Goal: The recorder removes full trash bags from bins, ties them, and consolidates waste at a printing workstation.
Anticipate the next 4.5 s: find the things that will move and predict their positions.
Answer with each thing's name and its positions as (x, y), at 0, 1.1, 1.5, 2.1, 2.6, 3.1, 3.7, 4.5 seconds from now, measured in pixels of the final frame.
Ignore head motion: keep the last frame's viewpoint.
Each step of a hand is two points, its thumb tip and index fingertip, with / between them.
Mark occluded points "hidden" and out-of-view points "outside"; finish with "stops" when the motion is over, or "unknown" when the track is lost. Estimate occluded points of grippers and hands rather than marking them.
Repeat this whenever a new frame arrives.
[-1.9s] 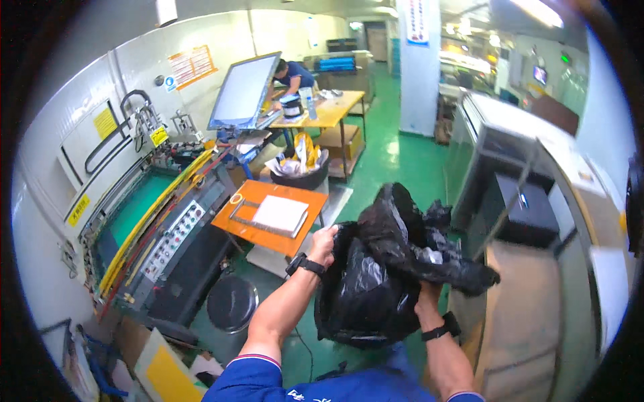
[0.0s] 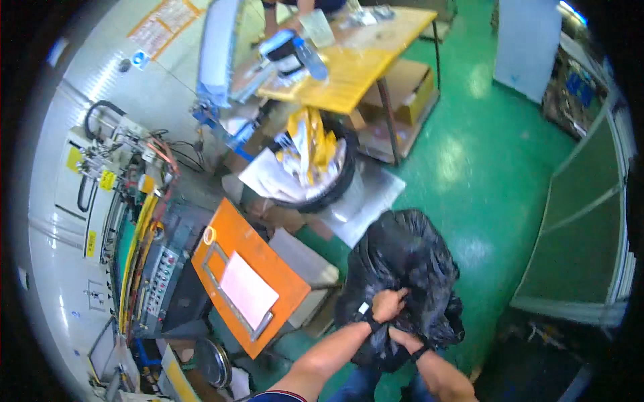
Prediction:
full black trash bag: (402, 276) (395, 297) (382, 290) (384, 293) (373, 295) (381, 291) stops
left hand: (401, 302)/(405, 292) (380, 312)/(379, 305) (401, 314)/(404, 311) (380, 316)/(387, 316) (397, 324)/(393, 327) (397, 293)/(401, 290) (375, 290)/(379, 279) (366, 320)/(366, 296)
right hand: (385, 320)/(387, 310) (444, 319)/(447, 316) (392, 332)/(387, 324) (391, 327)/(389, 319) (384, 293)/(385, 267) (395, 310)/(393, 307) (413, 329)/(422, 304) (383, 312)/(386, 302)

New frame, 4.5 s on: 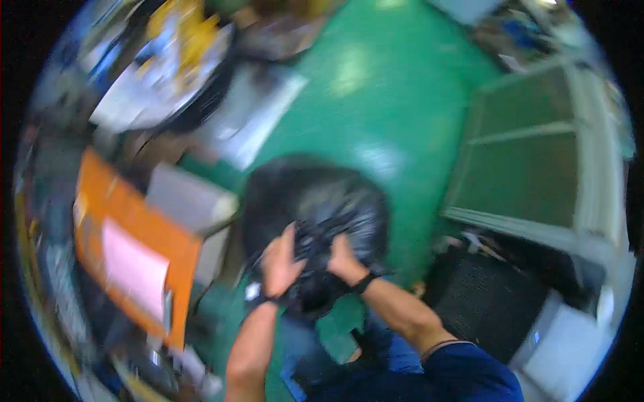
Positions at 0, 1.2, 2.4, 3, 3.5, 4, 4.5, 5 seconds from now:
full black trash bag: (315, 221) (336, 238) (291, 242) (307, 240) (303, 228) (299, 252) (315, 276) (338, 307)
left hand: (302, 265)/(295, 233) (310, 278)/(319, 285) (315, 279)/(303, 281) (359, 295)/(337, 270) (360, 239)/(358, 241) (358, 273)/(324, 243) (335, 289)/(324, 287) (327, 296)/(338, 277)
right hand: (320, 249)/(321, 235) (356, 232)/(346, 230) (306, 261)/(300, 290) (358, 256)/(358, 261) (386, 250)/(372, 209) (364, 250)/(368, 238) (374, 255)/(375, 241) (375, 316)/(373, 306)

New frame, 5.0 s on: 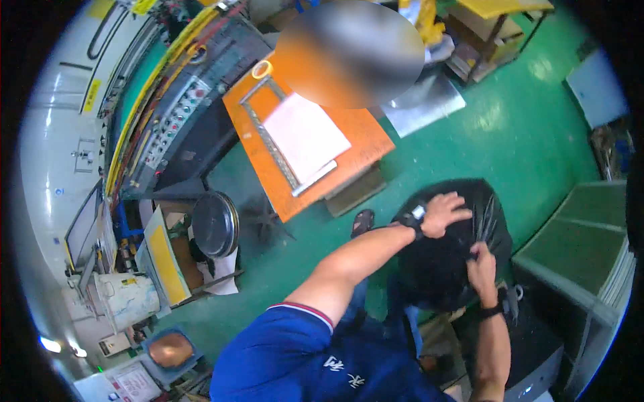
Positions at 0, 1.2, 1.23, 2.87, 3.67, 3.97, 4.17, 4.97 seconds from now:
full black trash bag: (451, 241) (431, 239) (432, 240) (412, 239) (413, 238) (409, 232) (403, 218) (405, 231)
roll of yellow masking tape: (262, 69) (262, 69) (262, 69) (262, 69) (260, 50) (307, 32) (341, 56) (385, 249)
left hand: (444, 232)/(464, 217) (413, 252)/(425, 250) (413, 252)/(425, 251) (344, 147)/(348, 144) (263, 78)/(262, 74) (311, 86)/(314, 84) (338, 114)/(350, 117) (381, 257)/(388, 252)
right hand: (472, 258)/(474, 249) (421, 269)/(431, 262) (420, 271)/(433, 263) (424, 264)/(421, 271) (414, 274)/(419, 275) (404, 269)/(413, 268) (391, 256)/(399, 264) (392, 257)/(390, 270)

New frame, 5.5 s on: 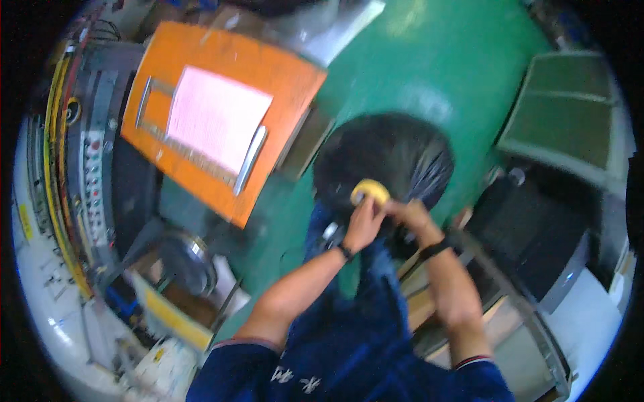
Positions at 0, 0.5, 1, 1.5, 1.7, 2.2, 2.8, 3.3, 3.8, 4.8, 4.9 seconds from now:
full black trash bag: (384, 164) (376, 175) (373, 170) (397, 165) (405, 173) (417, 185) (383, 181) (402, 173) (403, 175) (392, 178) (392, 171)
roll of yellow masking tape: (370, 195) (367, 228) (386, 230) (417, 230) (409, 240) (431, 209) (417, 223) (407, 233) (380, 234) (336, 207) (355, 208)
left hand: (384, 211)/(377, 204) (364, 213)/(369, 200) (396, 239)/(391, 229) (400, 223)/(405, 214) (391, 221)/(394, 216) (404, 185)/(419, 186) (380, 254)/(376, 233) (387, 206)/(393, 201) (378, 217)/(378, 214) (323, 179)/(333, 172) (336, 192)/(345, 183)
right hand: (387, 205)/(390, 214) (387, 216)/(390, 218) (393, 210)/(399, 209) (362, 212)/(370, 203) (357, 216)/(361, 207) (383, 231)/(397, 225) (383, 227)/(387, 222) (367, 215)/(379, 207) (349, 217)/(355, 207) (395, 220)/(402, 205) (390, 220)/(400, 211)

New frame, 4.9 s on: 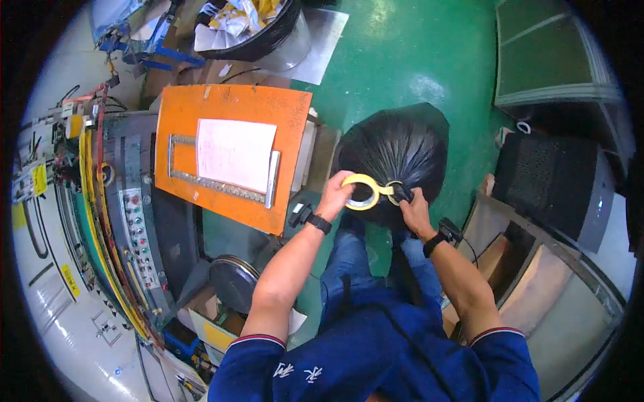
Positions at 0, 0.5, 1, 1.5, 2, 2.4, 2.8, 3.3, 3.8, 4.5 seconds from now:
full black trash bag: (394, 159) (401, 157) (400, 163) (393, 175) (414, 161) (425, 167) (410, 166) (402, 163) (405, 163) (398, 161)
roll of yellow masking tape: (360, 192) (379, 182) (380, 185) (397, 194) (415, 204) (418, 199) (333, 205) (386, 191) (389, 188) (369, 198)
left hand: (351, 188)/(356, 179) (375, 173)/(377, 166) (380, 174)/(381, 169) (404, 233)/(404, 224) (405, 209)/(406, 199) (417, 187)/(422, 186) (331, 198)/(335, 195) (380, 179)/(383, 175) (385, 179)/(388, 174) (363, 194)/(363, 188)
right hand: (404, 200)/(412, 191) (398, 203)/(412, 182) (402, 199)/(407, 195) (400, 206)/(403, 203) (388, 208)/(391, 201) (386, 218)/(392, 211) (408, 211)/(411, 206) (398, 217)/(407, 206) (399, 213)/(406, 201) (405, 199)/(410, 197)

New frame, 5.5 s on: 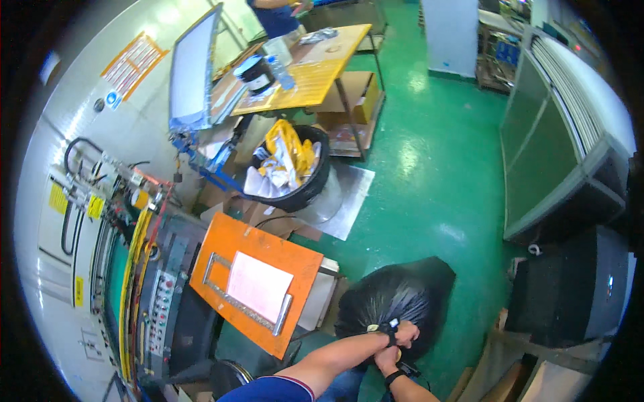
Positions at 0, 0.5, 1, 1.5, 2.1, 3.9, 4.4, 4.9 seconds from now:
full black trash bag: (397, 304) (400, 307) (408, 309) (393, 318) (392, 315) (382, 311) (401, 300) (404, 312)
roll of yellow masking tape: (395, 354) (391, 360) (388, 320) (355, 334) (377, 328) (402, 350) (410, 345) (402, 354)
left hand: (407, 344)/(411, 338) (409, 345)/(411, 342) (387, 310)/(386, 309) (350, 328)/(351, 324) (372, 319)/(374, 316) (406, 352)/(399, 349) (399, 358)/(401, 356) (410, 351)/(416, 346)
right hand: (376, 344)/(381, 340) (368, 352)/(370, 346) (386, 349)/(393, 347) (390, 349)/(402, 340) (388, 353)/(396, 345) (398, 336)/(405, 333) (387, 332)/(392, 329) (378, 345)/(380, 338)

